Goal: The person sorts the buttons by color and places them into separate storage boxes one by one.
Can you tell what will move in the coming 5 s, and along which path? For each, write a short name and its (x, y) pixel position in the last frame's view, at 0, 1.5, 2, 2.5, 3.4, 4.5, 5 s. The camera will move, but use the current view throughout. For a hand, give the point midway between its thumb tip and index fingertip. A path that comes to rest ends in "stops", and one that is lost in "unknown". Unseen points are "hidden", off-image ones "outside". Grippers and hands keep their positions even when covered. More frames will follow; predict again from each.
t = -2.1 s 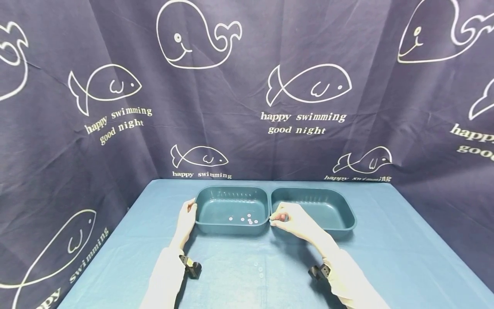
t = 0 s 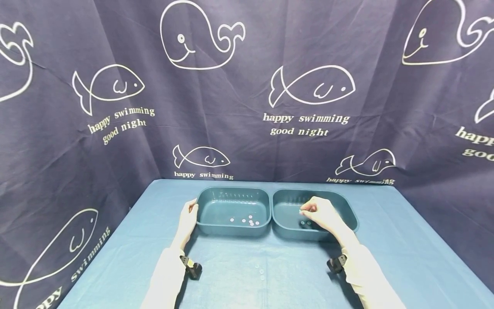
small light-blue button: (301, 211) (316, 213) (316, 222) stops
right hand: (306, 212) (323, 214) (324, 214) (321, 213) (297, 214) (269, 239) (263, 248)

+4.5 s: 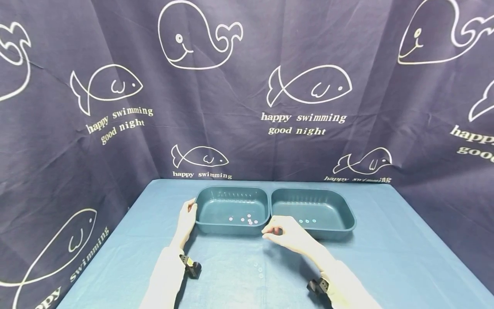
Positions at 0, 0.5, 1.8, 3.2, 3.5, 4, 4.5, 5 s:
small light-blue button: (257, 264) (257, 264) (257, 264) (256, 265) (256, 265) (254, 256) (256, 245) (262, 234)
right hand: (268, 237) (262, 246) (259, 264) (258, 267) (259, 267) (258, 258) (260, 246) (266, 235)

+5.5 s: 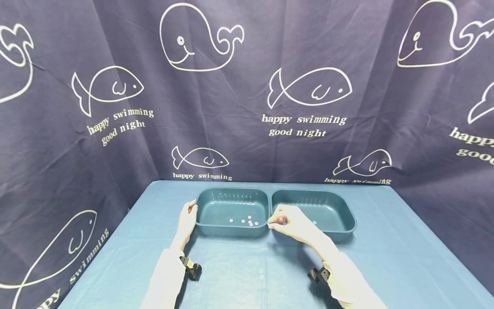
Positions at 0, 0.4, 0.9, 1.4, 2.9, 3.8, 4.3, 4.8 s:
small light-blue button: (269, 226) (276, 218) (287, 211) (292, 209) (301, 206) (298, 215) stops
right hand: (273, 226) (281, 218) (291, 212) (296, 210) (307, 207) (308, 208) (307, 208) (298, 210)

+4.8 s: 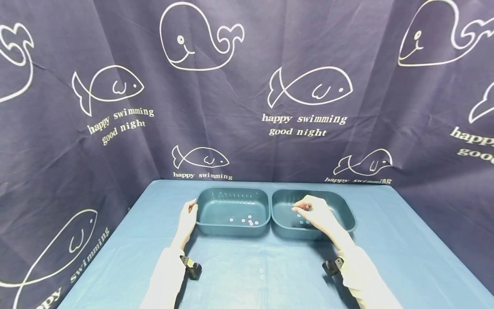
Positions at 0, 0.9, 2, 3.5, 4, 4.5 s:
right hand: (298, 209) (283, 224) (269, 245) (267, 269) (266, 274) (265, 275)

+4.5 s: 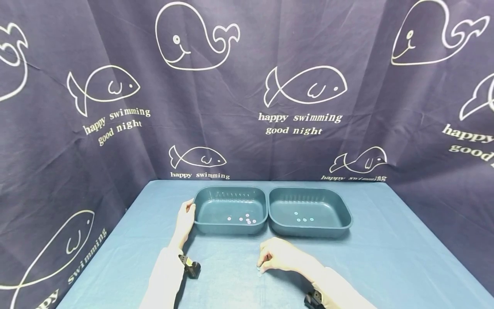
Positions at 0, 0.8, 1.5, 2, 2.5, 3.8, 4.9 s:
small light-blue button: (259, 270) (260, 263) (262, 242) (267, 230) (272, 222) (290, 208) (302, 206)
right hand: (263, 272) (264, 263) (268, 244) (271, 232) (277, 221) (294, 209) (308, 205)

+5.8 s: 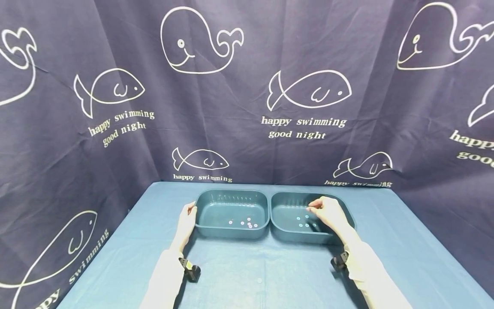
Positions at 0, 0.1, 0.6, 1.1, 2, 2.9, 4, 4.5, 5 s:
right hand: (314, 208) (313, 208) (302, 209) (290, 216) (274, 232) (263, 251) (263, 275) (263, 280) (262, 283)

